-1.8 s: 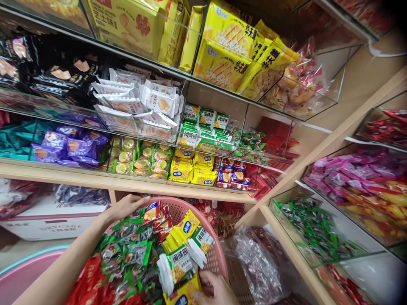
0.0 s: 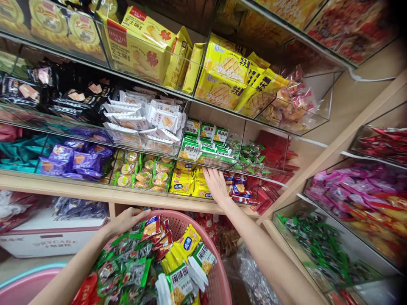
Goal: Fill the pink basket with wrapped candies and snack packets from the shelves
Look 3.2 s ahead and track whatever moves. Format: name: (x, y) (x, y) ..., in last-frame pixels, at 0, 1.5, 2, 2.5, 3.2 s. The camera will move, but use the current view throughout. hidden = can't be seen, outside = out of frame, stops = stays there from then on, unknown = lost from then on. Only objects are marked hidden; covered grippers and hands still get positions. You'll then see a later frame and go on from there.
pink plastic basket: (158, 269) (154, 280) (153, 281) (153, 278) (158, 270)
yellow snack packets: (202, 188) hidden hidden outside outside

